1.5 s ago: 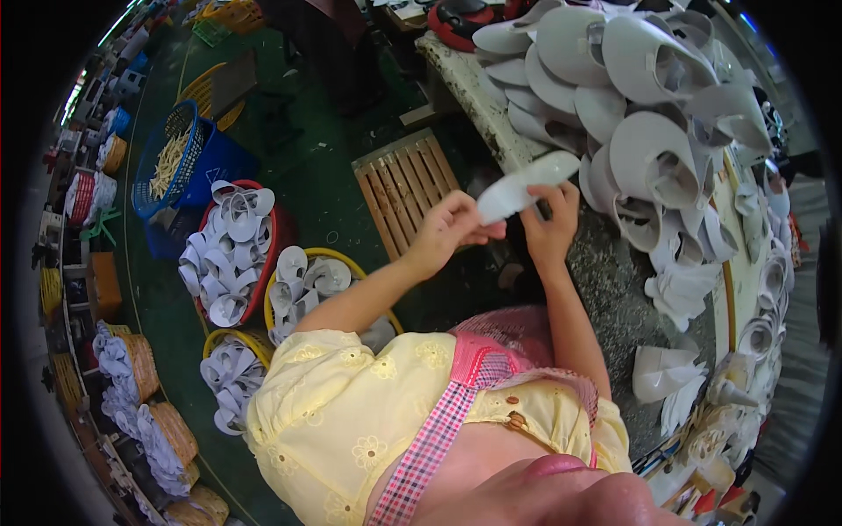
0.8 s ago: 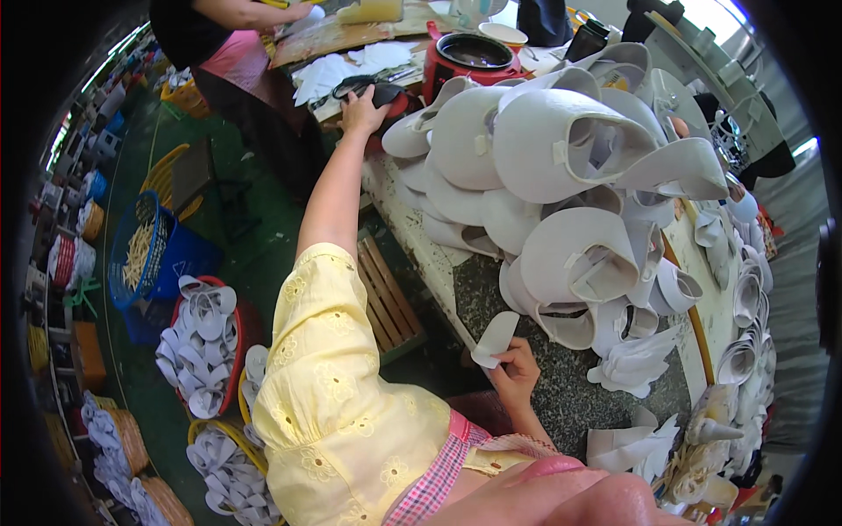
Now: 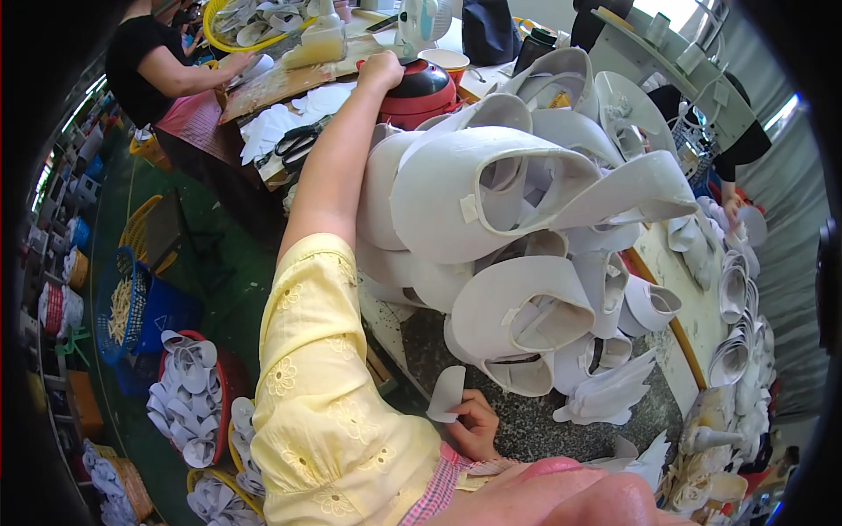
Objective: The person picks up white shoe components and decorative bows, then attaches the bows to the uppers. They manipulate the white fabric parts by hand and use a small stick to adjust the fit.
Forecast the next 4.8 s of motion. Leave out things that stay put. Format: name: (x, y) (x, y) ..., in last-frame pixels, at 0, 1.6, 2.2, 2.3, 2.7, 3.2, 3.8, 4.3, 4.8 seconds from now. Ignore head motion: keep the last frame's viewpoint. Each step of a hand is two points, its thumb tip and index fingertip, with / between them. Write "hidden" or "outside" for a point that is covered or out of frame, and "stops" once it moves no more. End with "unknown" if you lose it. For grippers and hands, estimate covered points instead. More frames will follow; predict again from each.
white shoe upper with rhinestone bow: (613, 460) (590, 447) (536, 451) (501, 471) (525, 455) (531, 460) (539, 464) (549, 461) (551, 463)
white heel stiffener insert: (447, 393) (585, 499) (589, 520) (586, 522) (527, 504) hidden hidden hidden hidden
left hand: (404, 67)/(391, 63) (574, 457)/(575, 434) (525, 457)/(530, 460) (525, 451)/(529, 455) (510, 464)/(522, 463) (517, 472)/(545, 450) (511, 466)/(546, 445) (513, 474)/(544, 464) (518, 476)/(551, 469)
right hand: (445, 417)/(449, 412) (574, 501)/(586, 501) (577, 512)/(588, 512) (573, 514)/(585, 515) (537, 506)/(545, 501) (544, 489)/(551, 488) (537, 486)/(548, 486) (537, 482)/(547, 481) (552, 494)/(571, 486)

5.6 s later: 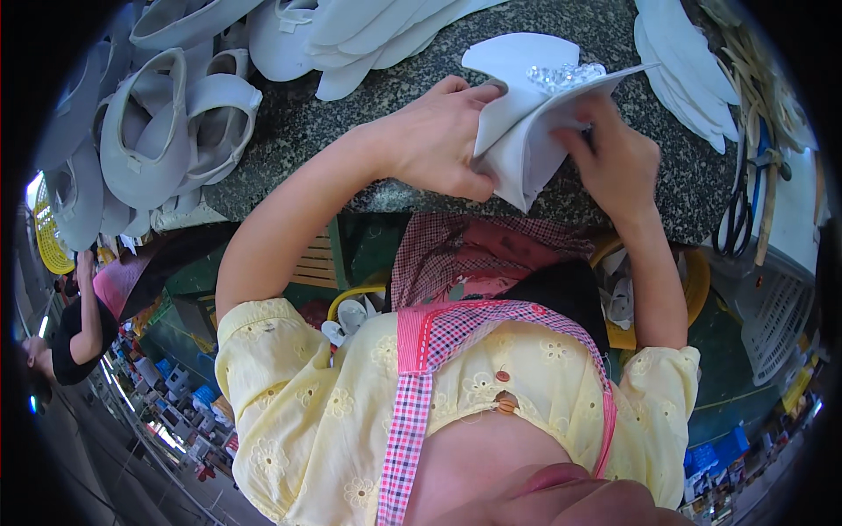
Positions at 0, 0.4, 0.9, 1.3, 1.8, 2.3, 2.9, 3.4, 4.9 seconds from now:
white shoe upper with rhinestone bow: (537, 108) (550, 112) (473, 114) (465, 128) (449, 149) (451, 160) (471, 151) (491, 140) (547, 98)
white heel stiffener insert: hidden hidden (484, 174) (468, 170) (466, 183) (471, 190) (485, 196) (494, 183) hidden
left hand: (481, 188)/(500, 152) (465, 208)/(481, 156) (453, 217)/(453, 219) (454, 212)/(459, 197) (453, 218)/(457, 204) (452, 222)/(458, 207) (458, 228)/(460, 208) (466, 222)/(466, 194) (580, 194)/(561, 91)
right hand: (562, 140)/(576, 128) (539, 213)/(536, 180) (500, 180)/(496, 155) (492, 180)/(486, 159) (507, 180)/(483, 169) (515, 191)/(488, 178) (532, 195)/(505, 182) (545, 196)/(517, 186) (618, 181)/(597, 118)

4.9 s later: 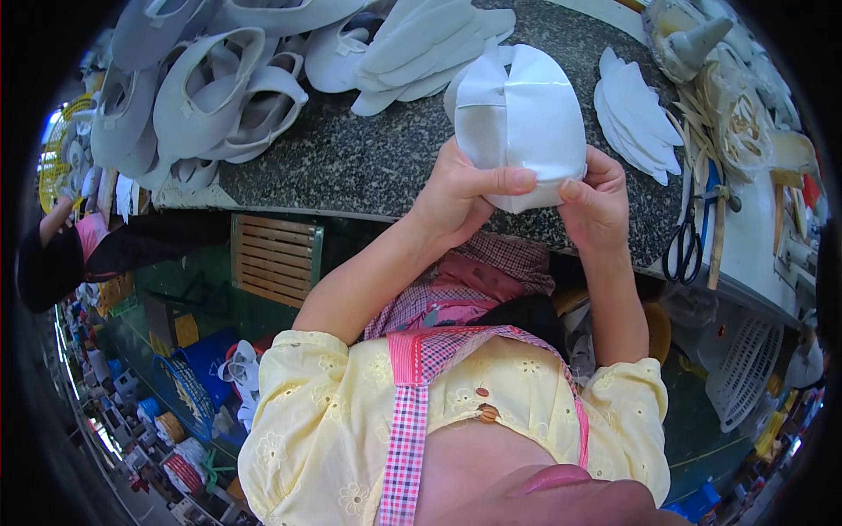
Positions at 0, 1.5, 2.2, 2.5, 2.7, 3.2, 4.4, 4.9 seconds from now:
white shoe upper with rhinestone bow: (518, 125) (544, 127) (561, 115) (557, 116) (561, 121) (560, 126) (515, 147) (520, 143)
white heel stiffener insert: hidden (544, 167) (553, 147) (551, 141) (550, 151) (551, 151) (518, 175) (520, 175)
left hand: (536, 180)/(529, 123) (519, 190)/(509, 195) (524, 181)/(525, 180) (531, 174)/(532, 169) (528, 180)/(532, 177) (525, 188)/(524, 188) (487, 216)/(510, 189) (481, 208)/(512, 185)
right hand: (567, 183)/(554, 143) (559, 137)/(557, 138) (580, 124)/(575, 119) (550, 149)/(557, 139) (572, 133)/(571, 134) (552, 168)/(554, 156) (563, 186)/(540, 166) (559, 184)/(548, 166)

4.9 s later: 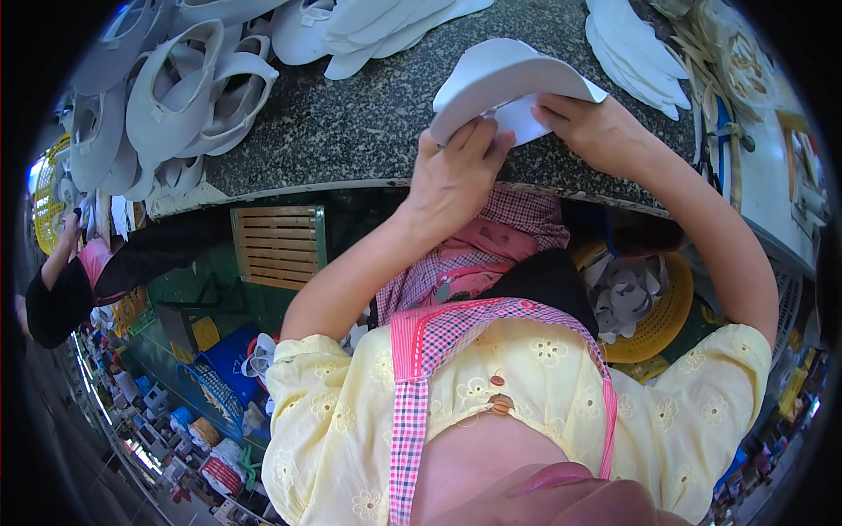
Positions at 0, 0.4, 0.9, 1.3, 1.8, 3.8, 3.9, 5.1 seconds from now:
white shoe upper with rhinestone bow: (513, 87) (524, 76) (541, 119) (573, 69) (556, 53) (523, 41) (519, 55) (566, 73)
small wooden-handled hammer: (735, 160) (735, 160) (735, 160) (735, 160) (735, 160) (739, 154) (735, 151) (603, 122)
left hand: (480, 160)/(510, 132) (497, 126)/(494, 101) (518, 97)/(509, 68) (528, 22)/(483, 2) (586, 109)/(555, 42) (495, 100)/(502, 84) (487, 103)/(492, 90) (517, 103)/(529, 94)
right hand: (562, 126)/(547, 108) (580, 147)/(588, 123) (594, 151)/(572, 126) (618, 109)/(590, 77) (619, 86)/(591, 64) (726, 151)/(735, 146) (726, 157)/(736, 154) (599, 152)/(612, 141)

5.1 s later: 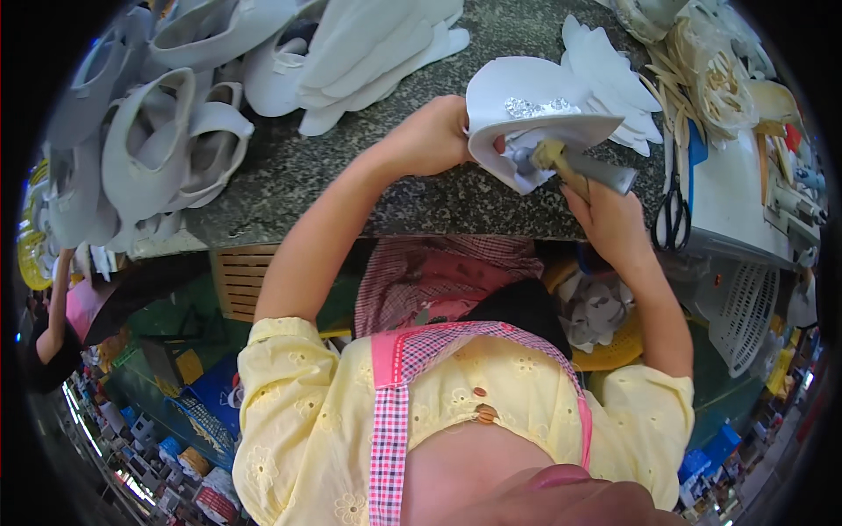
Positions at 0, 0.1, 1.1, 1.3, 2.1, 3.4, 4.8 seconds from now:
white shoe upper with rhinestone bow: (533, 118) (519, 109) (537, 96) (523, 105) (534, 125) (448, 139) (487, 147)
small wooden-handled hammer: (568, 171) (609, 172) (712, 197) stops
left hand: (484, 153)/(495, 142) (477, 150)/(487, 139) (557, 154)/(532, 89) (550, 166)/(531, 101) (526, 155)/(525, 97) (426, 173)/(433, 164) (462, 190)/(491, 153)
right hand: (564, 191)/(577, 178) (604, 192)/(614, 176) (578, 139)/(559, 109) (574, 145)/(552, 118) (585, 172)/(561, 144) (500, 166)/(496, 157) (508, 145)/(510, 135)

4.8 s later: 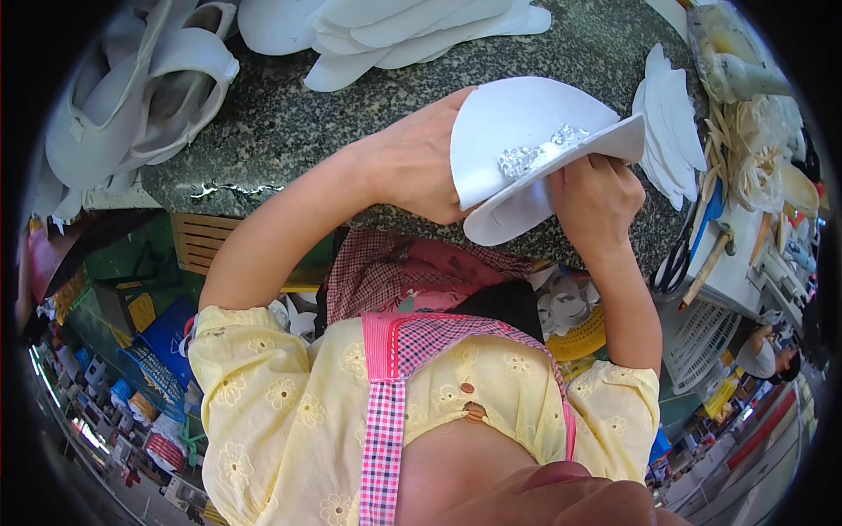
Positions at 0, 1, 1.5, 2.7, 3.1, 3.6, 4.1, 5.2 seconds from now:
white shoe upper with rhinestone bow: (539, 153) (567, 114) (569, 109) (615, 172) (602, 154) (609, 166) (595, 157) (581, 176)
left hand: (501, 194)/(545, 163) (502, 188)/(530, 161) (505, 167)/(534, 151) (595, 252)/(615, 216) (563, 222)/(564, 188) (533, 209)/(547, 193) (545, 200)/(545, 180) (524, 242)/(531, 224)
right hand: (558, 155)/(565, 146) (557, 143)/(562, 125) (565, 159)/(563, 136) (656, 228)/(626, 160) (618, 209)/(618, 146) (618, 213)/(638, 148) (583, 187)/(615, 153) (605, 213)/(617, 160)

